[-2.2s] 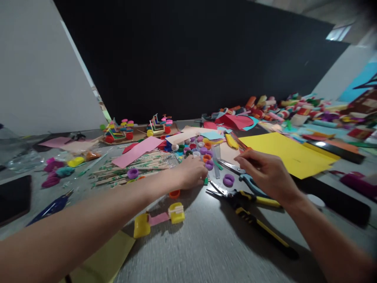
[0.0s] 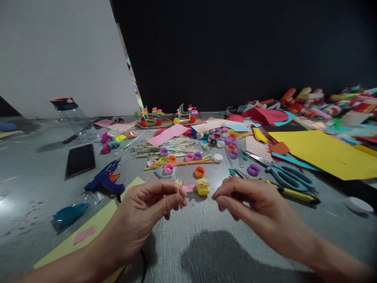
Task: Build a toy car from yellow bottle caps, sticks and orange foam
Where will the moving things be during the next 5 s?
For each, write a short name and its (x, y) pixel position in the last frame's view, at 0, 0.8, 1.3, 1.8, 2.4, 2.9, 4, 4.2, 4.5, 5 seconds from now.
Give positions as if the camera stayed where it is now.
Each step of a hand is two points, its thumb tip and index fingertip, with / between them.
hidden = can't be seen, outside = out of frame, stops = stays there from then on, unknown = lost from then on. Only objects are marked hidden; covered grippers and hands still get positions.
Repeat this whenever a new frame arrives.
short wooden stick: (178, 195) (168, 184) (175, 184) (181, 184) (182, 183) (173, 193) (173, 215) (177, 230) (185, 239) (192, 224)
left hand: (186, 195)/(187, 201) (175, 186)/(172, 177) (185, 181)/(179, 179) (179, 183)/(181, 176) (177, 190)/(181, 177) (177, 184)/(183, 189) (182, 212)/(181, 221) (187, 230)/(184, 237) (193, 241)/(188, 248) (200, 223)/(197, 236)
right hand: (217, 197)/(218, 210) (201, 184)/(202, 187) (176, 199)/(177, 188) (177, 195)/(182, 180) (180, 192)/(180, 179) (168, 205)/(173, 186) (175, 233)/(175, 206) (177, 240)/(178, 221) (184, 252)/(188, 237) (191, 239)/(191, 221)

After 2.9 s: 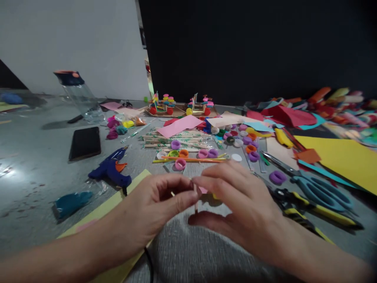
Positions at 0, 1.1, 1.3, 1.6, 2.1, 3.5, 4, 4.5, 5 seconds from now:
black and yellow snips: (297, 207) (297, 207) (297, 207) (297, 207) (297, 207) (285, 258) (262, 258) (257, 256) (257, 258)
short wooden stick: (196, 198) (203, 234) (204, 251) (207, 256) (215, 238) (222, 241) (221, 239) (219, 235) (216, 241)
left hand: (203, 188)/(207, 194) (214, 231)/(212, 243) (216, 253)/(209, 257) (219, 263)/(207, 265) (228, 240)/(221, 253) (232, 243)/(224, 253) (226, 244)/(220, 270) (218, 236)/(215, 281) (223, 255)/(225, 272)
right hand: (190, 215)/(195, 189) (214, 270)/(206, 222) (214, 278)/(205, 239) (211, 280)/(210, 254) (213, 256)/(215, 234) outside/(291, 229) outside/(261, 233) outside/(260, 241) outside/(257, 239)

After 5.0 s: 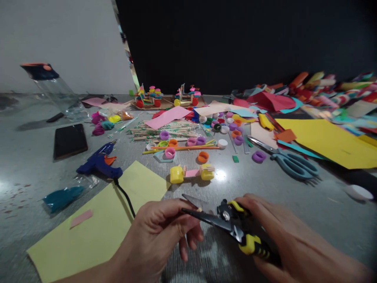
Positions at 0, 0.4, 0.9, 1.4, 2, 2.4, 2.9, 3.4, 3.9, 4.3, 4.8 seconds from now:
black and yellow snips: (236, 222) (237, 223) (237, 223) (238, 226) (238, 225) (237, 227) (256, 214) (267, 226) (252, 238) (255, 228) (248, 236)
short wooden stick: (199, 211) (200, 212) (200, 209) (200, 215) (201, 218) (202, 221) (192, 199) (202, 220) (202, 228) (204, 230) (198, 222)
left hand: (204, 220)/(205, 232) (204, 219)/(205, 241) (209, 221)/(204, 231) (203, 223)/(209, 240) (208, 221)/(207, 245) (210, 227)/(213, 247) (199, 205)/(205, 208) (210, 223)/(216, 229) (204, 233)/(210, 250) (209, 232)/(221, 245) (206, 229)/(210, 252)
right hand: (261, 246)/(235, 206) (262, 247)/(238, 210) (263, 248)/(238, 213) (265, 251)/(237, 210) (263, 249)/(238, 216) (263, 251)/(239, 223) (265, 230)/(249, 205) (281, 254)/(264, 203) (278, 261)/(250, 220) (276, 250)/(251, 212) (271, 256)/(247, 229)

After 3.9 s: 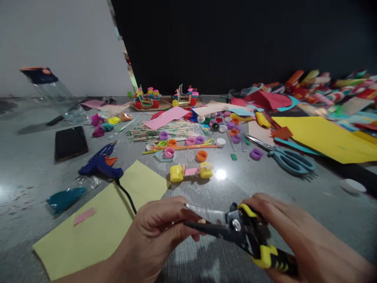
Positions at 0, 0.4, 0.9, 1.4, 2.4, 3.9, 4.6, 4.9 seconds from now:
black and yellow snips: (249, 230) (252, 221) (245, 229) (251, 216) (240, 228) (242, 230) (243, 232) (240, 234)
short wooden stick: (201, 222) (202, 223) (196, 216) (191, 209) (200, 215) hidden (201, 219) (202, 219)
left hand: (203, 226)/(208, 241) (207, 225)/(218, 235) (204, 222)/(208, 243) (200, 209)/(202, 211) (201, 207)/(198, 216) (199, 208)/(193, 232) (199, 210)/(196, 226) (195, 211)/(195, 228)
right hand: (274, 251)/(246, 213) (272, 242)/(248, 207) (267, 247)/(244, 222) (264, 235)/(247, 198) (257, 240)/(240, 217) (263, 245)/(247, 230) (263, 254)/(248, 236) (259, 258)/(236, 221)

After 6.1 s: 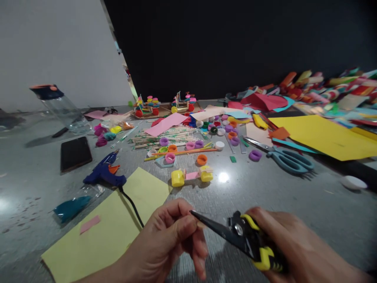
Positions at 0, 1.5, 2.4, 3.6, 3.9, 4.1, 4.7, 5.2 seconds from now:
black and yellow snips: (247, 237) (294, 181) stops
short wooden stick: (200, 224) (200, 220) (187, 194) (195, 209) (196, 212) (198, 216) (204, 223) (210, 230)
left hand: (200, 214)/(198, 228) (204, 217)/(196, 218) (185, 201)/(180, 185) (188, 216)/(190, 194) (192, 219)/(194, 196) (194, 222)/(196, 201) (198, 229)/(195, 213) (210, 238)/(209, 248)
right hand: (266, 256)/(245, 233) (198, 219)/(208, 234) (194, 208)/(196, 213) (195, 225)/(200, 222) (199, 223)/(200, 221) (199, 222)/(199, 222) (200, 229)/(203, 234) (206, 240)/(199, 248)

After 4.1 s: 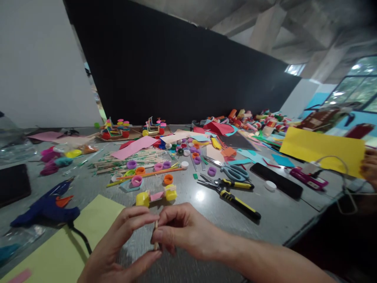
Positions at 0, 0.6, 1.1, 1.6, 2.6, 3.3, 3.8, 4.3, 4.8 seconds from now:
black and yellow snips: (229, 191) (229, 191) (229, 191) (229, 191) (222, 216) (202, 237) (195, 237) (198, 248) (205, 261)
short wooden stick: (156, 234) (157, 237) (162, 242) (159, 235) (165, 240) (159, 244) (160, 243) (162, 247) (165, 261)
left hand: (155, 245)/(156, 221) (156, 249)/(152, 231) (160, 249)/(162, 262) (159, 237)/(158, 246) (161, 243)/(160, 260) (160, 243)/(157, 258) (163, 240)/(162, 264) (162, 244)/(159, 273) (162, 249)/outside
right hand: (150, 234)/(157, 241) (151, 241)/(158, 249) (156, 250)/(151, 261) (201, 206)/(198, 194) (233, 232)/(221, 197) (222, 252)/(204, 218) (219, 249)/(201, 225) (224, 267)/(197, 225) outside/(207, 232)

